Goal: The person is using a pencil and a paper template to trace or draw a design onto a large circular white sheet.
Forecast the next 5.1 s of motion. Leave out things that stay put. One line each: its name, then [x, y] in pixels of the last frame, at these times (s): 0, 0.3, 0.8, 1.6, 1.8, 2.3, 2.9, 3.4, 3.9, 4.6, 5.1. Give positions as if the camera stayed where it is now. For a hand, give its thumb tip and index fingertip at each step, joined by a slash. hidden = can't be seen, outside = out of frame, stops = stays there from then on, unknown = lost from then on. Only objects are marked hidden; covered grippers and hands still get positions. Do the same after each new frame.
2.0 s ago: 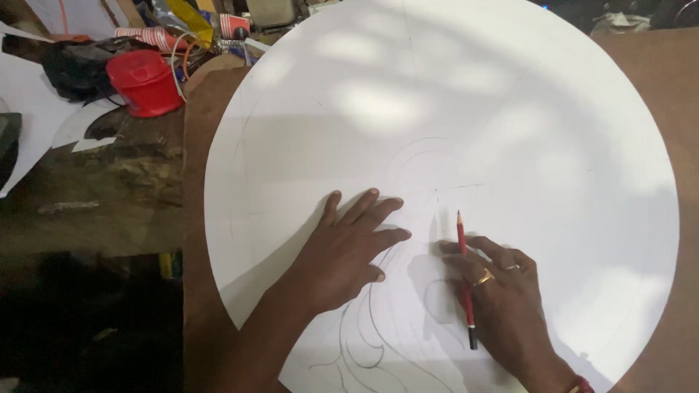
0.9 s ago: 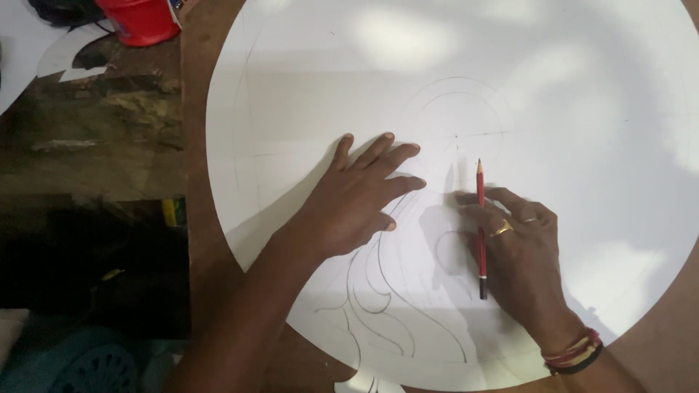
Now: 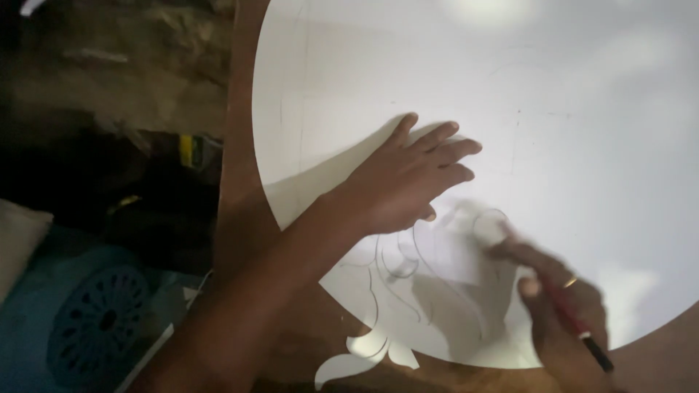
red pencil with black end: [558, 299] [524, 295] [518, 296] [558, 343] [562, 350] [565, 365] [562, 364] [516, 298] [481, 250] [479, 246] [486, 233]
left hand: [426, 214]/[464, 178] [424, 216]/[466, 176] [424, 214]/[464, 175] [422, 215]/[464, 173] [422, 213]/[463, 173] [422, 215]/[462, 173] [422, 217]/[466, 174] [420, 212]/[459, 172] [418, 213]/[458, 174] [414, 183]/[456, 175] [411, 179]/[461, 174]
right hand: [523, 277]/[506, 250] [493, 290]/[479, 276] [486, 291]/[477, 277] [526, 333]/[513, 321] [528, 338]/[519, 326] [536, 352]/[520, 343] [527, 349]/[516, 344] [484, 295]/[477, 282] [453, 251]/[447, 242] [453, 241]/[444, 230] [459, 224]/[454, 213]

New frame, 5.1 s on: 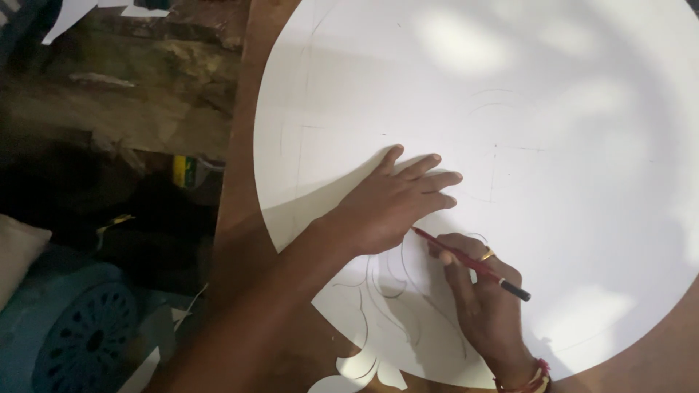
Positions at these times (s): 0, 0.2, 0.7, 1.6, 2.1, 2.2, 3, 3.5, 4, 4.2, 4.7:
red pencil with black end: [471, 263] [469, 265] [471, 263] [479, 260] [504, 271] [522, 279] [501, 357] [527, 360] [512, 358] [533, 353] [561, 369]
curved white paper template: [428, 251] [426, 253] [429, 253] [436, 253] [437, 252] [438, 253] [423, 259] [222, 259] [212, 264] [368, 326] [513, 343]
left hand: [399, 209]/[446, 205] [391, 213]/[446, 207] [404, 252]/[453, 203] [408, 255]/[457, 205] [408, 256]/[456, 204] [407, 255]/[457, 205] [452, 261]/[456, 206] [237, 246]/[212, 217] [190, 257]/[159, 225] [366, 320]/[365, 298] [525, 330]/[533, 313]
right hand: [445, 254]/[441, 243] [445, 254]/[441, 242] [448, 254]/[442, 239] [455, 247]/[450, 233] [480, 257]/[471, 242] [499, 264]/[493, 244] [478, 369]/[490, 334] [496, 372]/[514, 350] [476, 377]/[499, 343] [498, 366]/[518, 332] [522, 363]/[544, 349]

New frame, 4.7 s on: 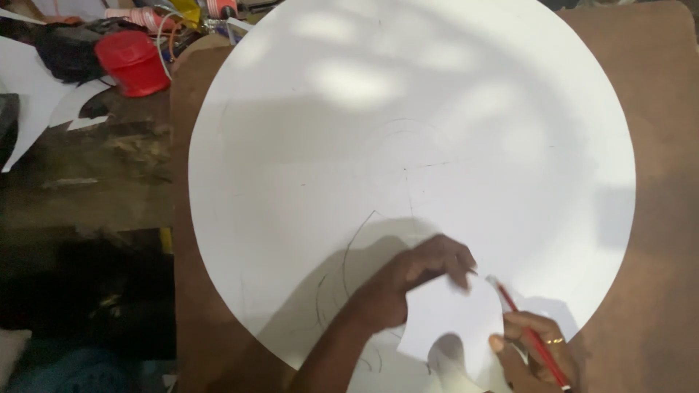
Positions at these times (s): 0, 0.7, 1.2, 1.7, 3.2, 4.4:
red pencil with black end: [531, 334] [538, 334] [528, 334] [515, 319] [508, 318] [505, 317]
curved white paper template: [472, 322] [490, 281] [483, 282] [480, 274] [474, 269] [472, 270]
left hand: [461, 306]/[462, 289] [425, 294]/[425, 259] [421, 284]/[421, 255] [438, 294]/[423, 242] [432, 328]/[407, 267] [438, 329]/[418, 265]
right hand: [497, 339]/[513, 320] [503, 328]/[522, 313] [484, 354]/[505, 315] [465, 347]/[500, 298] [463, 346]/[494, 292] [462, 347]/[490, 296]

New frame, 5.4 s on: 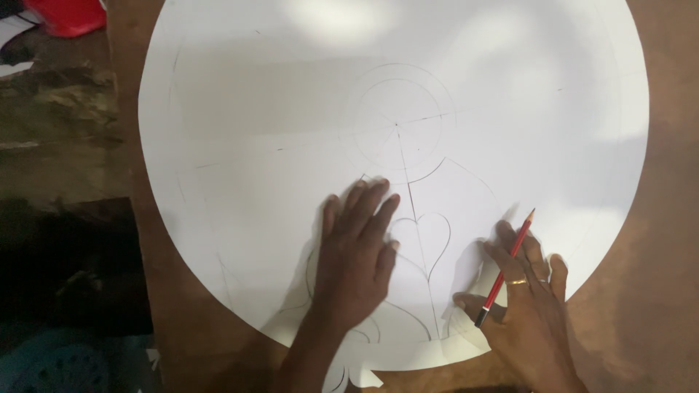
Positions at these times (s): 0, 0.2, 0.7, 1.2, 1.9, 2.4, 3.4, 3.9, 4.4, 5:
left hand: [397, 246]/[396, 201] [385, 230]/[406, 196] [396, 231]/[408, 201] [399, 234]/[409, 200] [399, 233]/[410, 199] [411, 243]/[408, 199] [433, 266]/[406, 197] [433, 268]/[408, 197] stops

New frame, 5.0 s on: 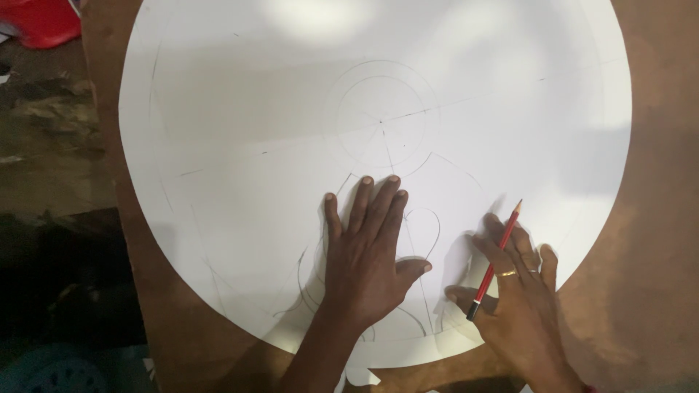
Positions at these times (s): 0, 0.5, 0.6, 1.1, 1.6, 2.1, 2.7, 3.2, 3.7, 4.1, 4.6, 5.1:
red pencil with black end: [494, 260] [498, 260] [520, 261] [520, 236] [515, 230] [505, 232] [480, 223] [484, 220] [484, 219] [497, 229] [492, 265] [484, 274]
left hand: [428, 268]/[398, 195] [428, 267]/[398, 194] [429, 267]/[399, 194] [428, 268]/[398, 195] [430, 290]/[399, 190] [428, 286]/[399, 188] [428, 287]/[399, 190] [429, 288]/[398, 191] [428, 287]/[398, 191] [427, 285]/[399, 190] stops
right hand: [449, 294]/[478, 237] [451, 291]/[483, 237] [479, 280]/[496, 237] [501, 229]/[480, 222] [502, 225]/[481, 221] [484, 231]/[473, 227] [459, 224]/[453, 219] [464, 220]/[455, 216] [462, 219]/[453, 216] [471, 224]/[468, 213] [467, 259]/[461, 249] [454, 273]/[455, 265]

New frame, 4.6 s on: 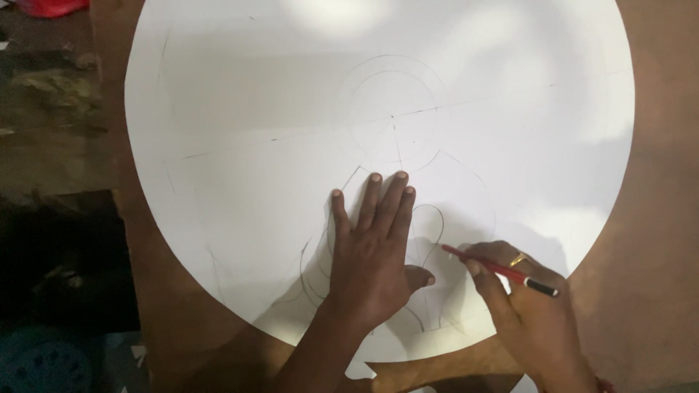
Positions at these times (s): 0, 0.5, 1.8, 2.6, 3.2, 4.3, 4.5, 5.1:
red pencil with black end: [498, 269] [487, 278] [489, 270] [500, 254] [476, 231] [629, 255] [553, 255] [514, 224]
right hand: [474, 261]/[467, 251] [458, 274]/[458, 267] [465, 269]/[458, 267] [477, 251]/[471, 246] [455, 229]/[454, 212] [605, 240]/[601, 224] [523, 251]/[524, 222] [474, 234]/[495, 191]

